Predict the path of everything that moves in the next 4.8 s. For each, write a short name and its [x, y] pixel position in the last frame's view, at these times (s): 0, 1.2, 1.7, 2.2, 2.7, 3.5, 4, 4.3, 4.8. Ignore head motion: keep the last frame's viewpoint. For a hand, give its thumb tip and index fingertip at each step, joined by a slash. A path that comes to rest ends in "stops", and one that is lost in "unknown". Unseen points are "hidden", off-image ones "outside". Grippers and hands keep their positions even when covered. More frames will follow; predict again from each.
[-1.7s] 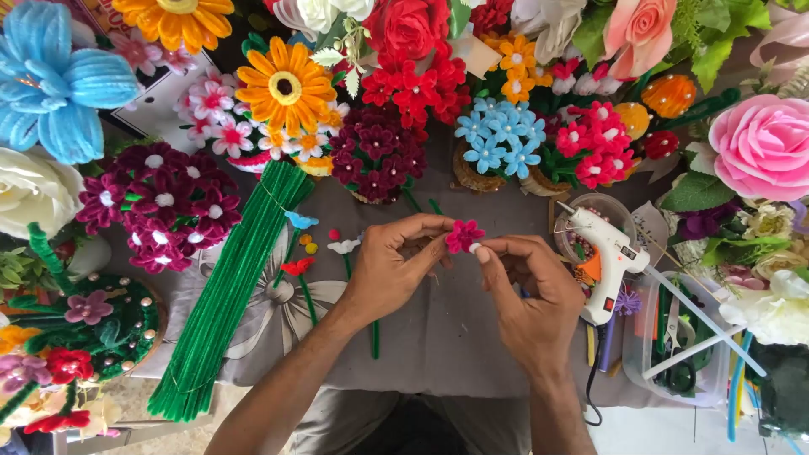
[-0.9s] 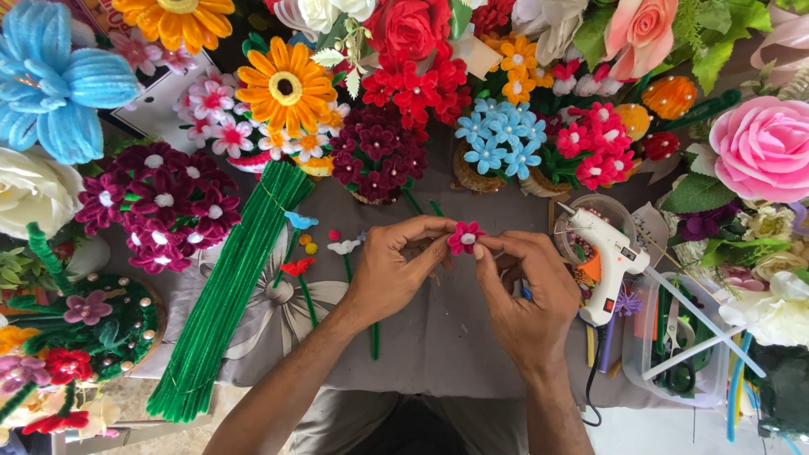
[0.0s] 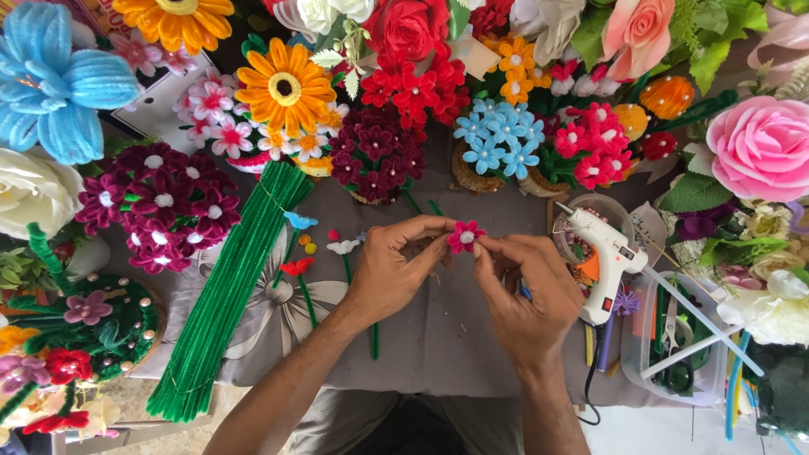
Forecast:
magenta pipe-cleaner flower: [465, 236] [447, 225] [463, 242] [481, 232] [472, 235] [451, 233] stops
small white pom-pom: [466, 236] [447, 225] [461, 242] [481, 233] [472, 236] hidden hidden hidden hidden
yellow pipe-cleaner flower: hidden hidden hidden [437, 231] [446, 226] [420, 224] stops
lime green pipe-cleaner flower: [374, 339] [374, 339] [374, 339] [374, 339] [374, 339] [374, 339] [377, 352] [429, 282] [465, 270]
small white pom-pom: hidden hidden hidden hidden hidden hidden hidden [434, 279] [468, 269]
left hand: [453, 238]/[462, 228] [438, 231]/[446, 218] [450, 241]/[462, 231] [441, 234]/[446, 213] [434, 226]/[445, 218] [428, 220]/[431, 205] [405, 226]/[413, 234] [403, 228]/[417, 225] [463, 297]/[469, 247]
right hand: [483, 243]/[484, 238] [497, 238]/[499, 229] [469, 245]/[475, 228] [492, 239]/[497, 233] [484, 240]/[489, 236] [472, 244]/[488, 226] [373, 315]/[383, 320] [432, 295]/[429, 290] [468, 269]/[467, 257]

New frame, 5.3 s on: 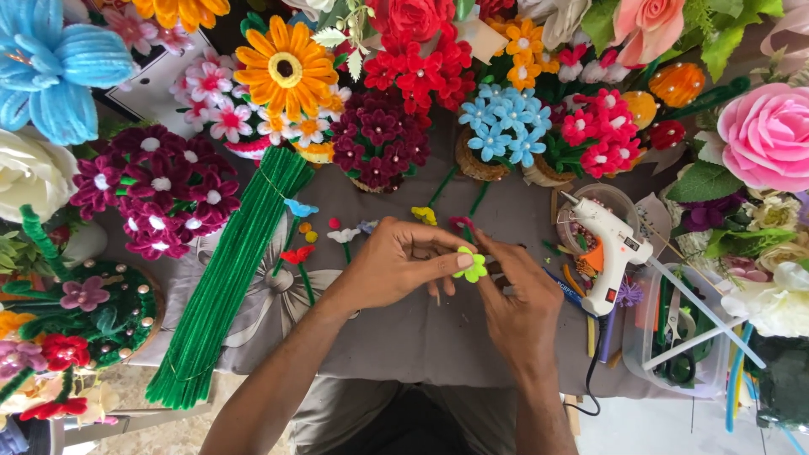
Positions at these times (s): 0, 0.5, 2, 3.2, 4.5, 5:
lime green pipe-cleaner flower: [470, 264] [472, 259] [469, 243] [473, 237] stops
small white pom-pom: [466, 260] hidden [460, 288] stops
white hot glue gun: [614, 244] [614, 244] [614, 244] [671, 303] [537, 289] [537, 289]
left hand: [469, 267]/[475, 248] [465, 251]/[488, 242] [456, 237]/[474, 224] [457, 238]/[476, 220] [453, 233]/[472, 219] [453, 233]/[472, 219]
right hand: [477, 256]/[477, 235] [481, 266]/[491, 247] [589, 282]/[624, 284] [623, 309]/[612, 303] [518, 309]/[541, 287] [515, 309]/[539, 289]

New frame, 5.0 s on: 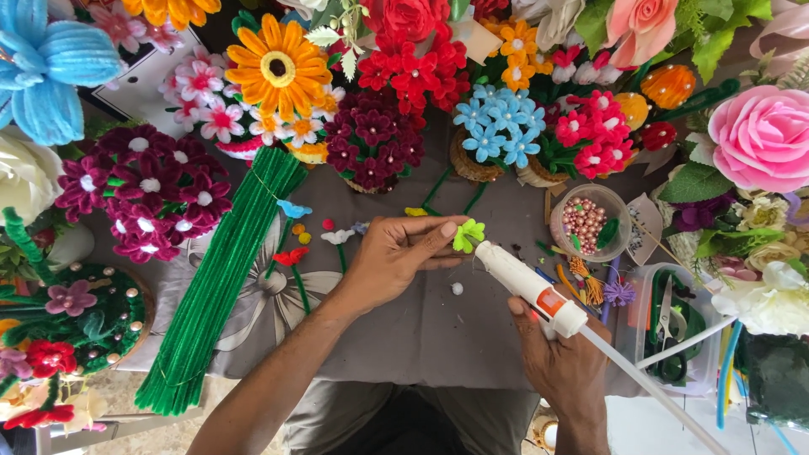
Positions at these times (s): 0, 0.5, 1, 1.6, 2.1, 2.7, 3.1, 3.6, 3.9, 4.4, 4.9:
white hot glue gun: [533, 289] [534, 288] [532, 289] [535, 289] [574, 288] [580, 289] [614, 254] [618, 242] stops
right hand: [512, 309]/[536, 289] [515, 306]/[537, 289] [513, 310]/[535, 292] [515, 305]/[537, 288] [566, 299]/[543, 307] [572, 303]/[532, 308] [590, 270]/[576, 273] [603, 246]/[579, 291] [598, 249]/[595, 306] [635, 270]/[650, 293] [461, 301]/[457, 287]

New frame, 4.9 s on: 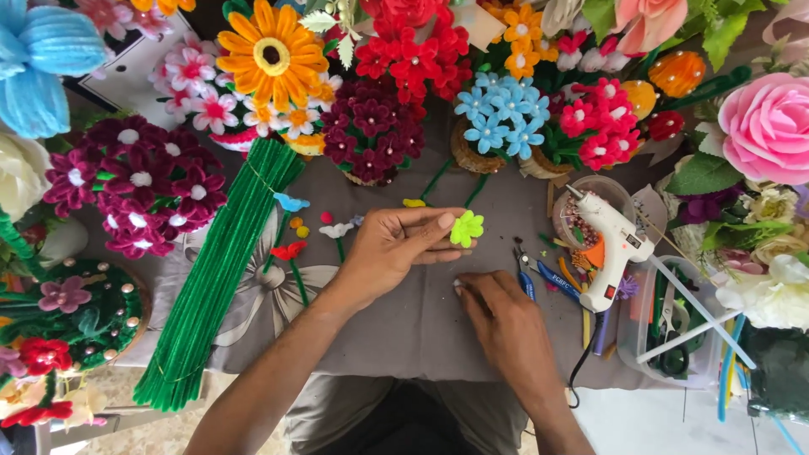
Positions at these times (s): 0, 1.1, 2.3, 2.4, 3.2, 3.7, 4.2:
small white pom-pom: [458, 284] hidden [470, 228] [469, 228] [472, 228] hidden hidden
left hand: [449, 227]/[465, 211] [462, 229]/[469, 216] [463, 227]/[468, 210] [464, 227]/[469, 210] [458, 234]/[472, 211] [468, 233]/[473, 208] [460, 234]/[471, 208]
right hand: [462, 295]/[458, 282] [475, 235]/[480, 226] [488, 233]/[491, 228] [490, 231]/[492, 226] [475, 236]/[491, 233] stops

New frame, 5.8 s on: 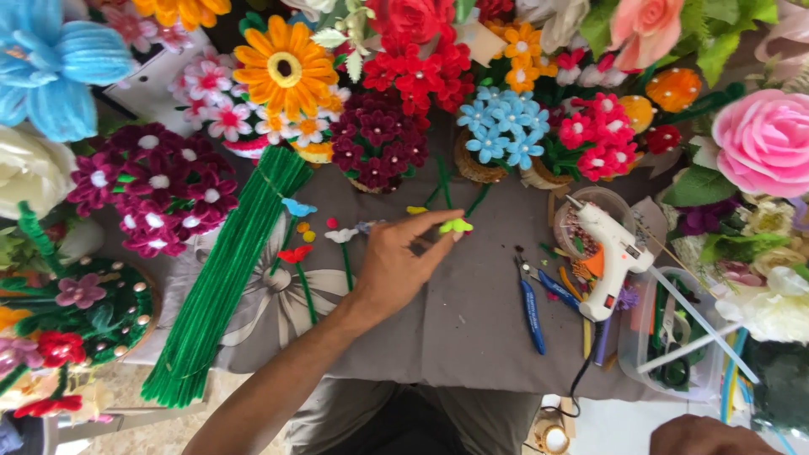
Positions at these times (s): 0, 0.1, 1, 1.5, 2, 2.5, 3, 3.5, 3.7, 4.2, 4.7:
lavender pipe-cleaner flower: [367, 226] [367, 226] [367, 226] [388, 238] [447, 296] [454, 294] [458, 293] [460, 290] [452, 281] [460, 290] [481, 310]
small pale yellow pom-pom: hidden hidden hidden [389, 238] [448, 295] [454, 294] [458, 293] [461, 292] [475, 291] [497, 284] [497, 284]
left hand: [457, 234]/[463, 212] [456, 237]/[465, 212] [393, 251]/[364, 263] [387, 258]/[379, 258] [432, 301]/[435, 287] [442, 301]/[451, 283] [440, 300]/[449, 285] [441, 299]/[448, 283] [433, 290]/[438, 275] [442, 296]/[445, 276] [467, 315]/[478, 297]

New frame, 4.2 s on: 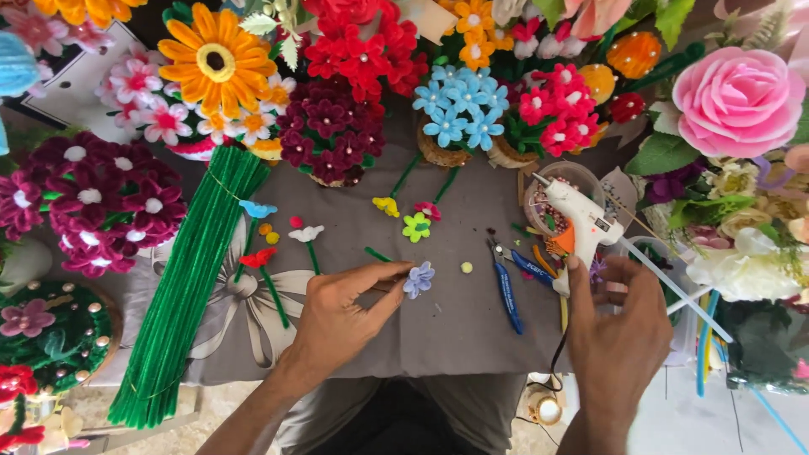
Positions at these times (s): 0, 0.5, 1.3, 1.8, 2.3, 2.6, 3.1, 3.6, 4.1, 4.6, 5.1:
white hot glue gun: [587, 221] [585, 225] [590, 322] [560, 298] [546, 285] [539, 278] [535, 274] [534, 269] [533, 265] [529, 267] [610, 243]
lavender pipe-cleaner flower: [418, 279] [442, 297] [491, 253] [489, 226] [479, 216] [478, 214] [474, 212] [471, 208] [468, 207] [466, 206] [458, 202]
left hand: [409, 286]/[410, 265] [434, 303]/[444, 283] [486, 265]/[490, 239] [471, 233]/[483, 207] [463, 225]/[470, 202] [462, 222]/[469, 200] [461, 221]/[467, 198] [457, 216]/[462, 194] [455, 216]/[460, 195] [454, 214]/[459, 192] [452, 211]/[451, 186]
right hand: [574, 262]/[606, 268] [566, 251]/[564, 256] [567, 338]/[567, 307] [535, 316]/[549, 288] [524, 302]/[540, 280] [519, 293]/[539, 275] [513, 293]/[534, 275] [513, 287]/[529, 277] [513, 283]/[528, 275] [510, 285]/[527, 270] [575, 250]/[559, 287]

